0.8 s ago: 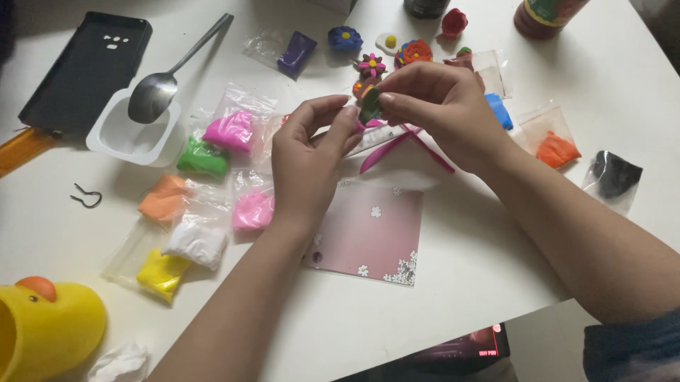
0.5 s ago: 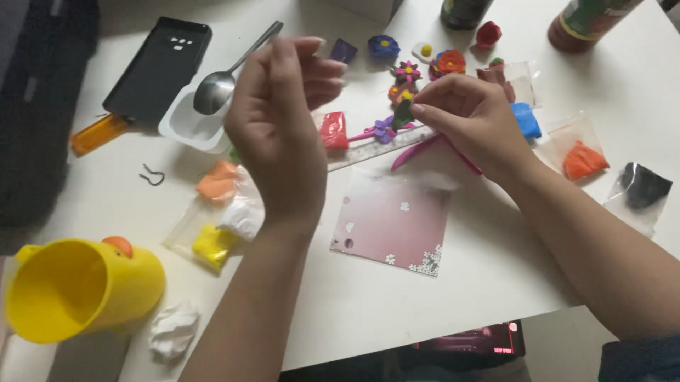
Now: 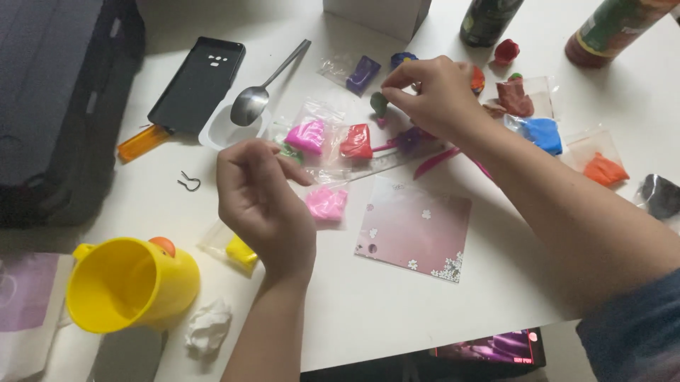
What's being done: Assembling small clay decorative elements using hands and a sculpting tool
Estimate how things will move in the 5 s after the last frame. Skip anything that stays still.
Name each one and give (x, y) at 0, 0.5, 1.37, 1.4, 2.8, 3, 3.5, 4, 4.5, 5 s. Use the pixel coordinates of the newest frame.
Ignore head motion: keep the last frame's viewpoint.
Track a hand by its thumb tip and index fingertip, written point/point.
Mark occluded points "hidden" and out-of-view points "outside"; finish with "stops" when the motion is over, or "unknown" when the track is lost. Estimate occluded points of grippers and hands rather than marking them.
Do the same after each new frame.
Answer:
green heart-shaped clay piece with pink base: (379, 106) (363, 126) stops
clear bag of brown clay: (524, 98) (524, 98) (583, 53) (601, 39) (385, 187) (383, 186) (363, 170) (362, 170) (380, 177) (382, 177)
small brown clay bear figure: (494, 108) (494, 108) (494, 108) (494, 108) (447, 111) (442, 120) stops
left hand: (256, 147)/(274, 157) (328, 170)/(314, 163) (395, 160)/(390, 142) (403, 159)/(401, 146) (392, 208)/(367, 234) (391, 207)/(366, 233) (371, 179)/(361, 213) (390, 186)/(374, 203) (376, 196)/(370, 217) (371, 197)/(366, 223)
right hand: (383, 89)/(382, 94) (536, 99)/(535, 93) (575, 66)/(584, 56) (590, 53)/(600, 51) (440, 119)/(445, 110) (438, 121)/(449, 110) (375, 227)/(377, 188) (395, 181)/(389, 181) (392, 188)/(384, 187) (396, 179)/(391, 176)

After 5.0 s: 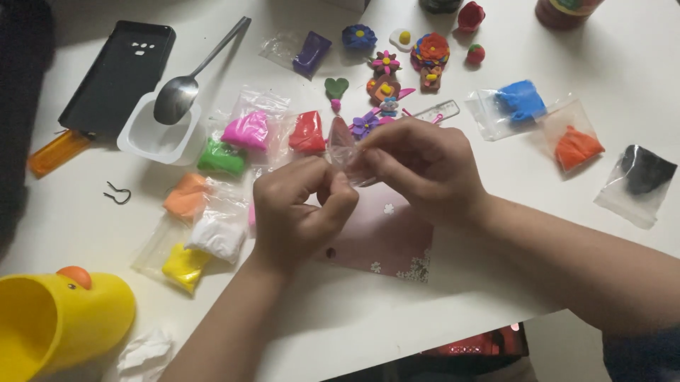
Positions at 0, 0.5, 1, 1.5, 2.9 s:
clear bag of brown clay: (345, 152) (323, 154) (343, 151) (344, 147) (351, 142)
left hand: (339, 176)/(334, 206) (352, 178)/(345, 199) (343, 147)/(337, 149) (345, 143)/(330, 116) (357, 150)/(339, 113)
right hand: (369, 154)/(362, 149) (365, 174)/(343, 170) (374, 148)/(362, 145) (365, 158)/(354, 142) (368, 140)/(360, 146)

